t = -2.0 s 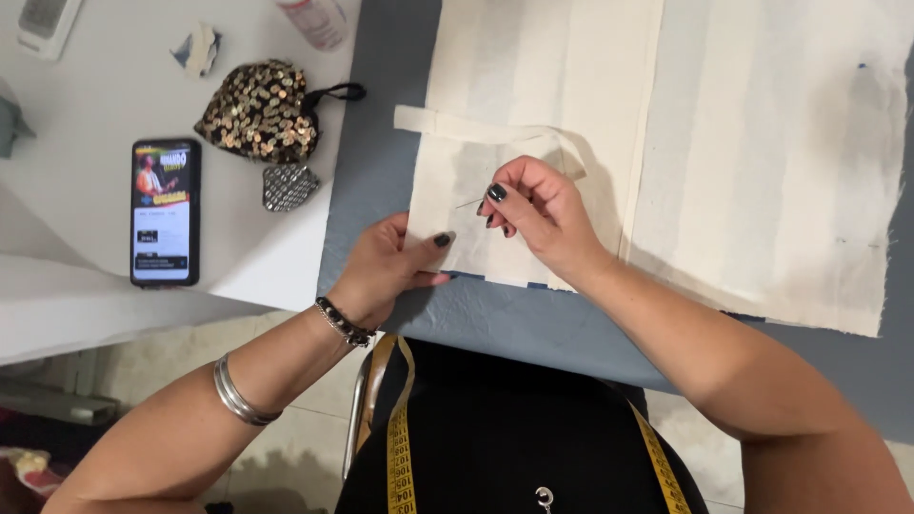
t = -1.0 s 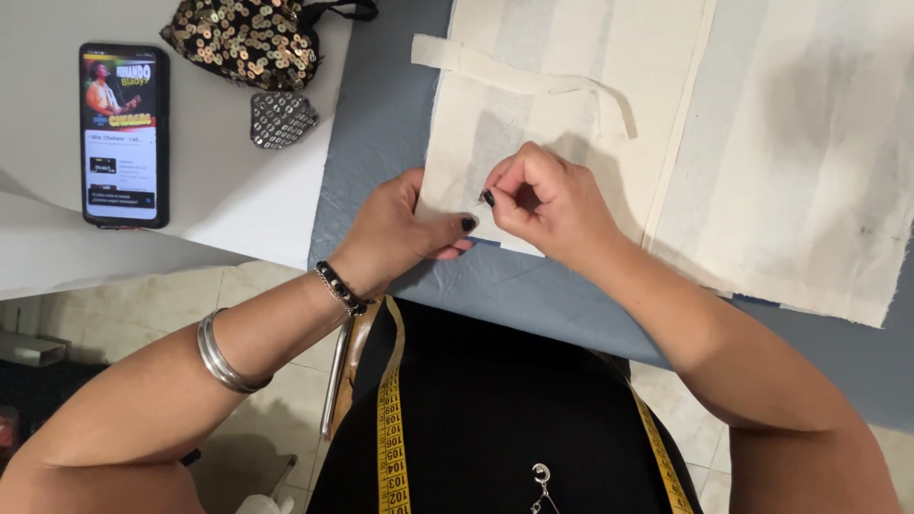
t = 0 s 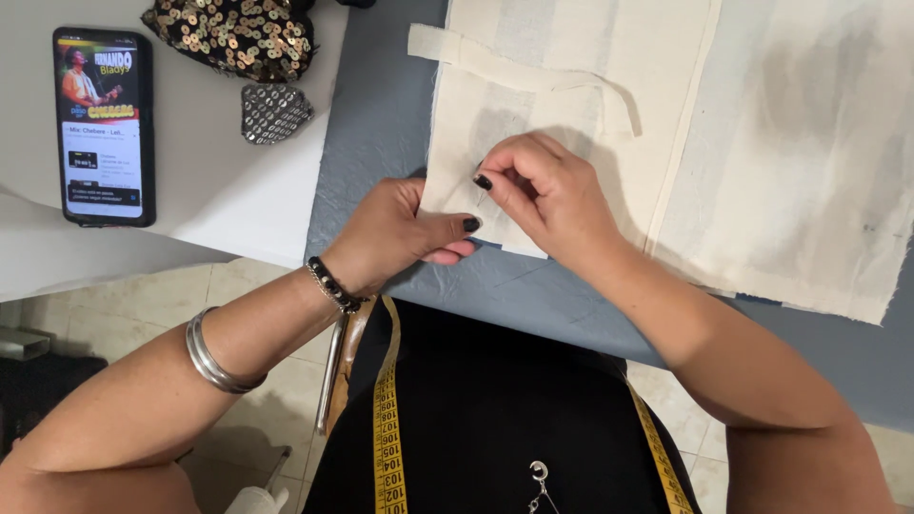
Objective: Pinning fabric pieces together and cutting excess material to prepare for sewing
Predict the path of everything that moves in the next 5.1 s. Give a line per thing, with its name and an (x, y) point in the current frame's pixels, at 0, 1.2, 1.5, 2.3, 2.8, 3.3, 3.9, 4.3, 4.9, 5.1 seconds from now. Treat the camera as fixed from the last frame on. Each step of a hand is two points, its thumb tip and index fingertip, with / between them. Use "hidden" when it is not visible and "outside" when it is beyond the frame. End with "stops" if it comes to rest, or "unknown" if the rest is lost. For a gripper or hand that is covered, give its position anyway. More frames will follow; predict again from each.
cream and blue-striped layered fabric panel: (690, 97) (669, 71) (640, 97) (618, 112) (588, 96) (580, 102) (590, 97) (601, 98) (609, 94) (605, 71)
green-headed sewing pin: (470, 178) (430, 167) (379, 140) stops
left hand: (476, 227)/(474, 214) (416, 195)/(411, 158) (401, 187)/(396, 168) (483, 222)/(466, 204) (480, 220)/(463, 213) (468, 234)/(460, 204) (474, 223)/(457, 215) (483, 221)/(457, 221) (474, 227)/(463, 189) (472, 224)/(459, 189)
right hand: (483, 170)/(488, 176) (562, 318)/(550, 230) (511, 340)/(507, 251) (280, 102)/(253, 92) (247, 114)/(245, 104) (247, 123)/(234, 119) (260, 7)/(228, 9) (206, 15)/outside outside (361, 68)/(373, 57)

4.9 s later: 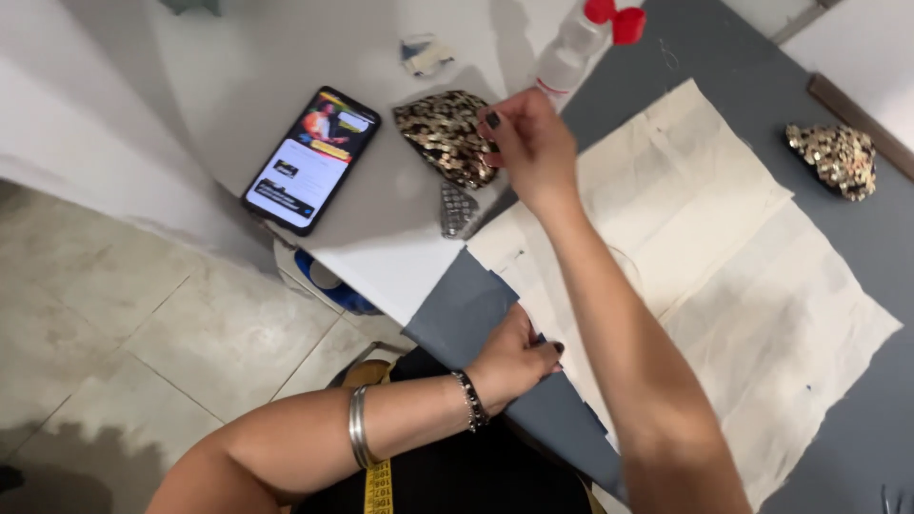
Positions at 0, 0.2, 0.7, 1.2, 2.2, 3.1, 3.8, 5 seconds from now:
cream and blue-striped layered fabric panel: (693, 296) (694, 281) (706, 293) (700, 288) (676, 306) (685, 299) (732, 314) (749, 297)
thin sewing pin: hidden (577, 207) (572, 339) (567, 343) (570, 339) (562, 339) (589, 320) hidden
left hand: (555, 348)/(551, 316) (558, 345)/(550, 314) (574, 348)/(544, 322) (565, 353)/(539, 332) (571, 357)/(568, 361) (548, 362)/(539, 347) (567, 290)/(569, 274) (587, 235)/(620, 213)
right hand: (498, 118)/(495, 116) (579, 219)/(582, 215) (595, 346)/(600, 341) (589, 349)/(595, 349) (615, 333)/(611, 338) (654, 342)/(647, 329) outside/(729, 507) (544, 452)/(549, 433)

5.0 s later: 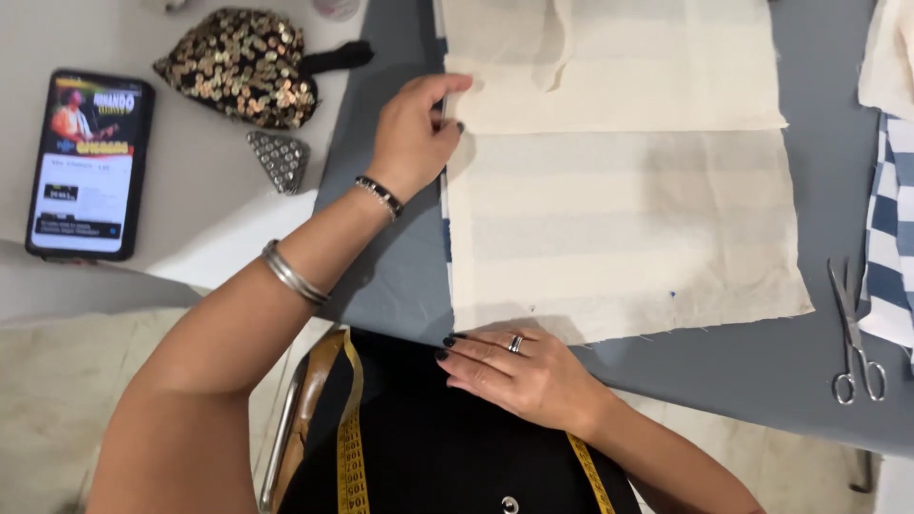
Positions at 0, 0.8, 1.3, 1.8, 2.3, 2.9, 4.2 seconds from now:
cream and blue-striped layered fabric panel: (617, 131) (593, 133) (608, 157) (589, 158) (572, 144) (554, 132) (563, 137)
small gray patterned triangular pincushion: (281, 158) (281, 158) (281, 158) (281, 158) (281, 158) (190, 182) (192, 176)
left hand: (446, 126)/(469, 86) (445, 207)/(442, 146) (473, 301)/(497, 251) (464, 305)/(492, 254) (461, 308)/(493, 246) (472, 302)/(503, 257) (462, 300)/(493, 251)
right hand: (450, 377)/(446, 358) (533, 340)/(534, 330) (501, 350)/(490, 335) (495, 395)/(477, 388) (251, 160)/(235, 134) (174, 176)/(158, 175) (198, 127)/(191, 124)

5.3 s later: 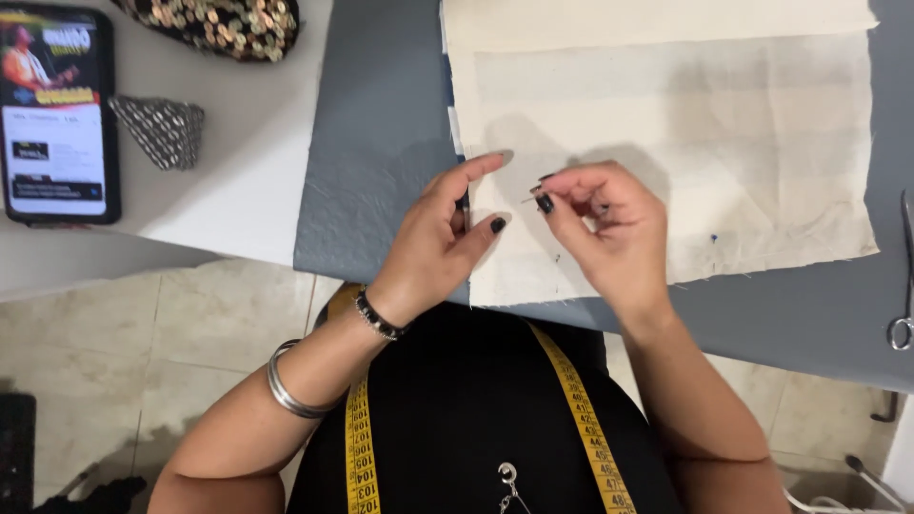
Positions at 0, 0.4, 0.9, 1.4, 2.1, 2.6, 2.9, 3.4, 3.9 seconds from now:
cream and blue-striped layered fabric panel: (664, 64) (669, 58) (672, 47) (674, 39) (695, 40) (691, 51) (707, 41) (690, 64) (680, 102)
dark-headed sewing pin: (530, 198) (520, 186) (505, 184) (510, 183) (501, 191) (494, 191) (493, 188) (483, 190) (483, 190)
left hand: (497, 219)/(498, 152) (495, 202)/(496, 135) (491, 205)/(489, 132) (485, 197)/(481, 150) (489, 192)/(494, 153) (479, 200)/(485, 163) (478, 210)/(475, 150) (488, 229)/(470, 137) (471, 211)/(463, 129)
right hand: (540, 194)/(546, 177) (531, 183)/(535, 173) (512, 186)/(511, 180) (534, 182)/(526, 177) (533, 178)/(528, 175) (524, 184)/(522, 178) (524, 193)/(524, 181) (532, 332)/(517, 255) (614, 323)/(584, 300)

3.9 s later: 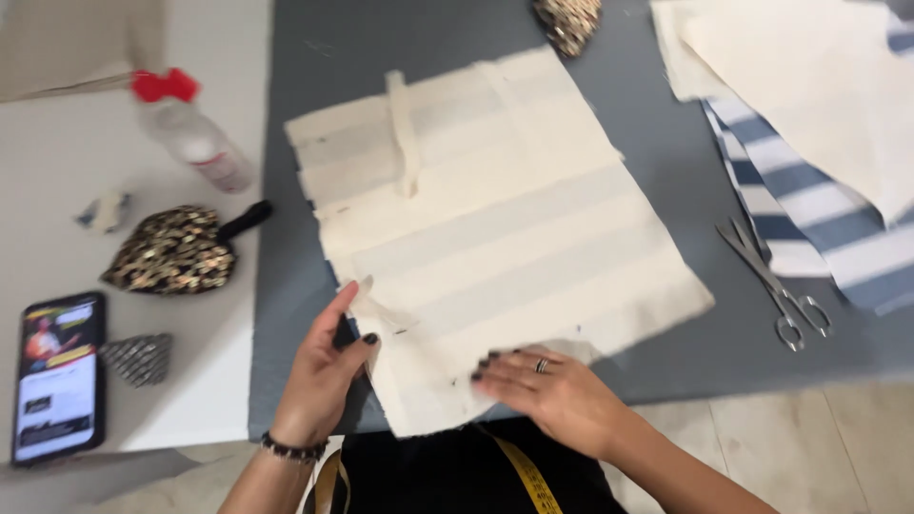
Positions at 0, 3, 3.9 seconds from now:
cream and blue-striped layered fabric panel: (486, 228) (521, 26) hidden
right hand: (510, 396)/(476, 384) outside unknown

